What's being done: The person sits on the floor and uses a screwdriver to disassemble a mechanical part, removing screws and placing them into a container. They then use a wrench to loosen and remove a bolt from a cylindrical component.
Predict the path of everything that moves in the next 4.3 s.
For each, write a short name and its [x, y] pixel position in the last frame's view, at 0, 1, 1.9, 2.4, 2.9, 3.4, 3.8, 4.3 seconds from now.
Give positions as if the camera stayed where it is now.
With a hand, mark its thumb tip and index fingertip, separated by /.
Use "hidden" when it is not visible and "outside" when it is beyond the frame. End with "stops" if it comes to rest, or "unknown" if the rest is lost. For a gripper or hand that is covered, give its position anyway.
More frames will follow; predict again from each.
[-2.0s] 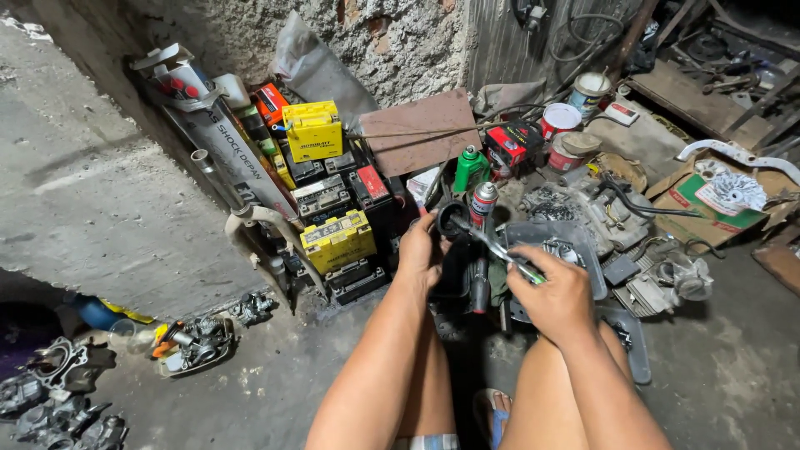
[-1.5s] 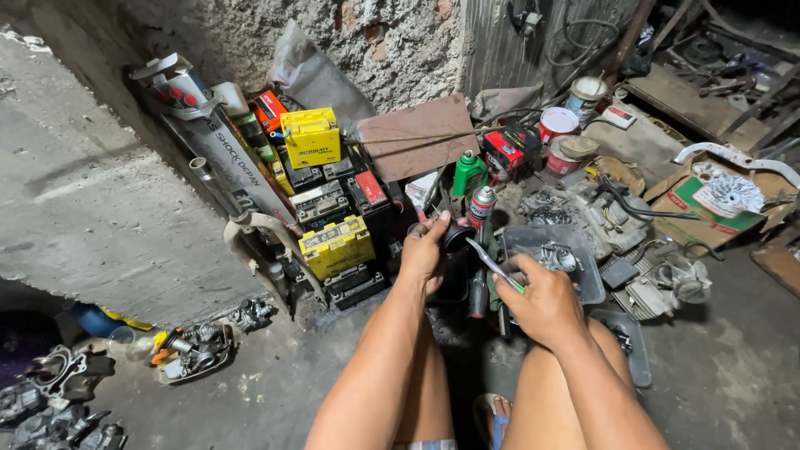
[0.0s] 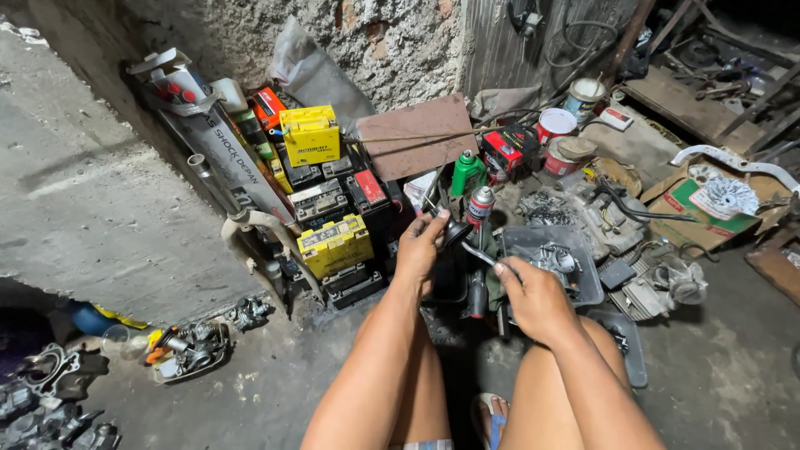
left hand: [444, 216]/[441, 216] [447, 222]/[444, 221] [453, 219]/[449, 224] [448, 220]/[446, 230] stops

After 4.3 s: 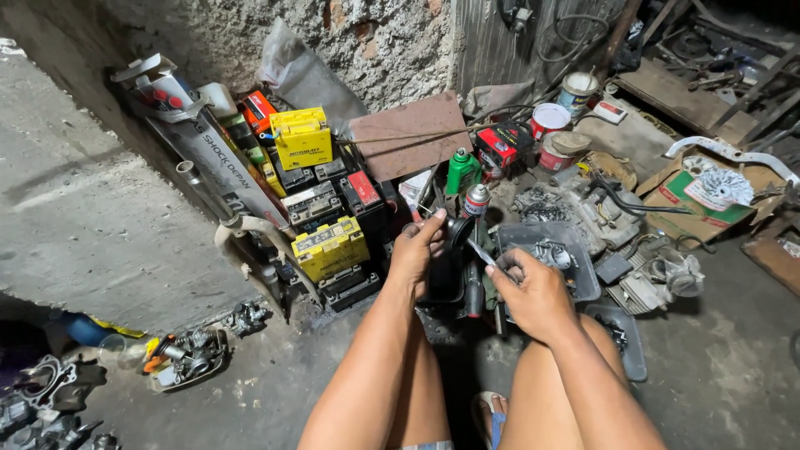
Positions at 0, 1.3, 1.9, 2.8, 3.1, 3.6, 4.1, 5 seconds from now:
black cylindrical carburetor slide with diaphragm: [455, 228] [453, 227] [457, 227] [450, 227] [451, 227] [453, 228] [451, 228] [438, 224]
right hand: [497, 276]/[497, 275] [493, 275]/[494, 276] [494, 274]/[494, 274] [491, 274]/[493, 273] [491, 274]/[491, 274] [492, 277]/[491, 276] [494, 276]/[494, 275] [496, 264]/[491, 257]

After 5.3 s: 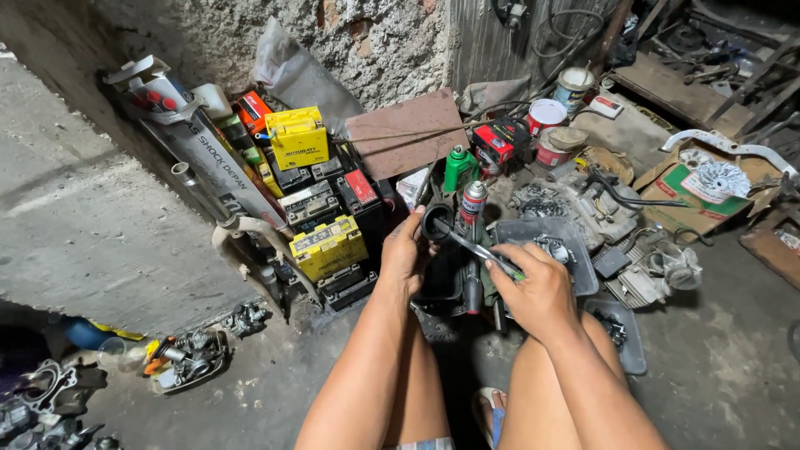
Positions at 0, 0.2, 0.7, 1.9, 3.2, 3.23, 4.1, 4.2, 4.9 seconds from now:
slim gray tool with green handle: [484, 252] [483, 254] [477, 264] [481, 258] [475, 287] [473, 286] [490, 234] stops
left hand: [425, 211]/[425, 217] [432, 210]/[431, 217] [437, 216]/[433, 215] [440, 214]/[435, 216] [428, 215]/[425, 206] [429, 215]/[426, 206] [441, 226]/[432, 212] stops
right hand: [492, 265]/[491, 253] [492, 269]/[492, 256] [489, 281]/[483, 286] [490, 269]/[485, 272] [483, 297]/[481, 283] [483, 293]/[482, 281] [504, 252]/[503, 243] [503, 255]/[501, 247] [501, 256]/[503, 251]

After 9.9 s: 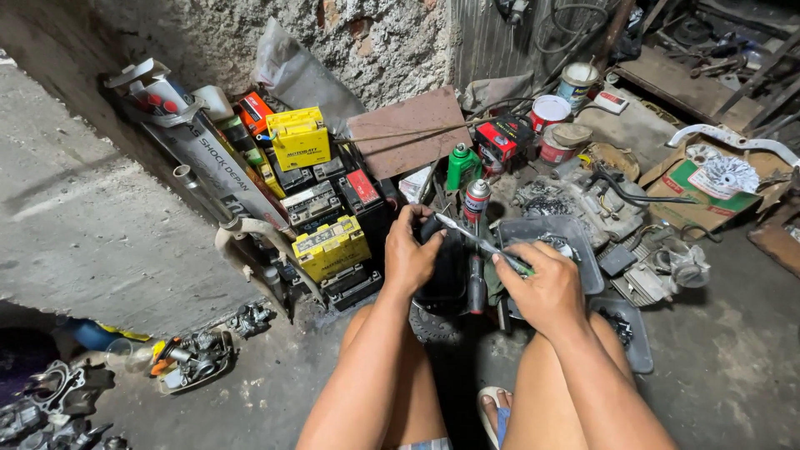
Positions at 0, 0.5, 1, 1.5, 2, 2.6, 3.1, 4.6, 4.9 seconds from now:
slim gray tool with green handle: [486, 246] [490, 242] [491, 237] [493, 237] [496, 233] [494, 241] [502, 231] stops
left hand: [446, 233]/[431, 213] [449, 230]/[435, 216] [444, 225]/[436, 217] [450, 226]/[441, 212] [450, 227]/[439, 220] [447, 230]/[442, 224] stops
right hand: [497, 259]/[504, 256] [502, 258]/[508, 254] [504, 255]/[509, 251] [505, 254]/[510, 252] [508, 250]/[512, 247] [505, 254]/[510, 251] [514, 248]/[518, 246] stops

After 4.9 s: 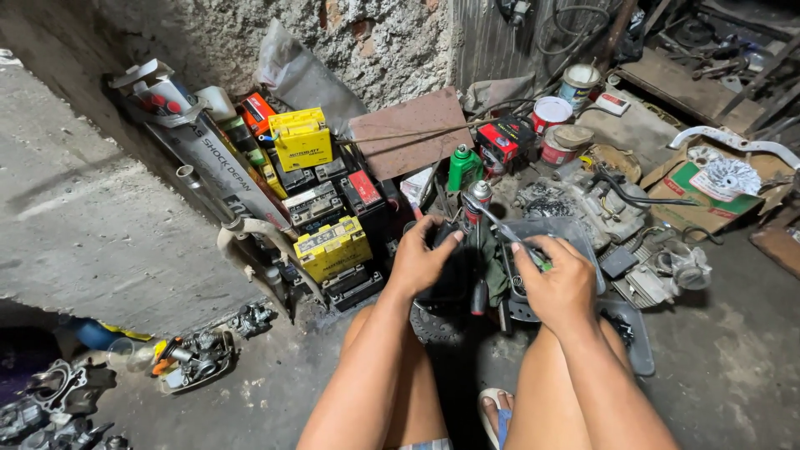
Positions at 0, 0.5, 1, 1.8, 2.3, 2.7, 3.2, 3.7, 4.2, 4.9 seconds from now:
slim gray tool with green handle: [509, 234] [492, 247] [495, 243] [500, 241] [496, 240] [496, 240] [504, 232] [494, 243] [499, 235] [502, 237]
left hand: [459, 236]/[449, 227] [454, 234]/[440, 221] [451, 228]/[437, 219] [453, 228]/[439, 216] [446, 223]/[443, 215] [451, 227]/[445, 215] [452, 226]/[448, 219] [455, 230]/[439, 216] [449, 221]/[445, 212] [452, 229]/[442, 223]
right hand: [519, 250]/[522, 247] [506, 259]/[511, 256] [507, 258]/[513, 256] [515, 258]/[521, 258] [510, 255]/[515, 252] [510, 256]/[515, 252] [519, 249]/[522, 248] [508, 256]/[514, 254] [515, 252]/[518, 250] [518, 252]/[520, 250]

